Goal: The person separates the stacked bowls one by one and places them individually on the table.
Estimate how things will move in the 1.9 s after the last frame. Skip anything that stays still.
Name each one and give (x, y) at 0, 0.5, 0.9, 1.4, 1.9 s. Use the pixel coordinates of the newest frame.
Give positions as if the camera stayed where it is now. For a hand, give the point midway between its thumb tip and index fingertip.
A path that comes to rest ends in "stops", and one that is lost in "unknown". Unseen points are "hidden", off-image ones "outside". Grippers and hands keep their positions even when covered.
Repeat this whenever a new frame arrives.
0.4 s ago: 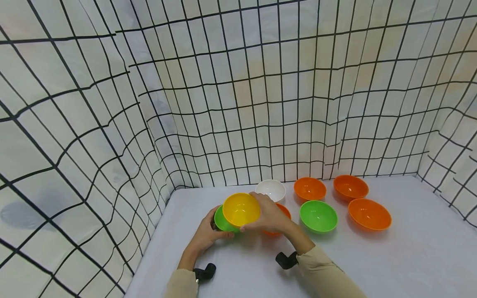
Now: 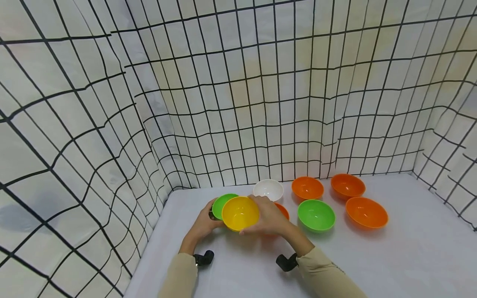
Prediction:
small yellow bowl: (241, 214) (238, 219) (235, 223) stops
small green bowl: (226, 208) (231, 198) stops
left hand: (216, 209) (216, 201) (216, 199) (212, 197) (211, 195)
right hand: (235, 213) (232, 217) (229, 221) stops

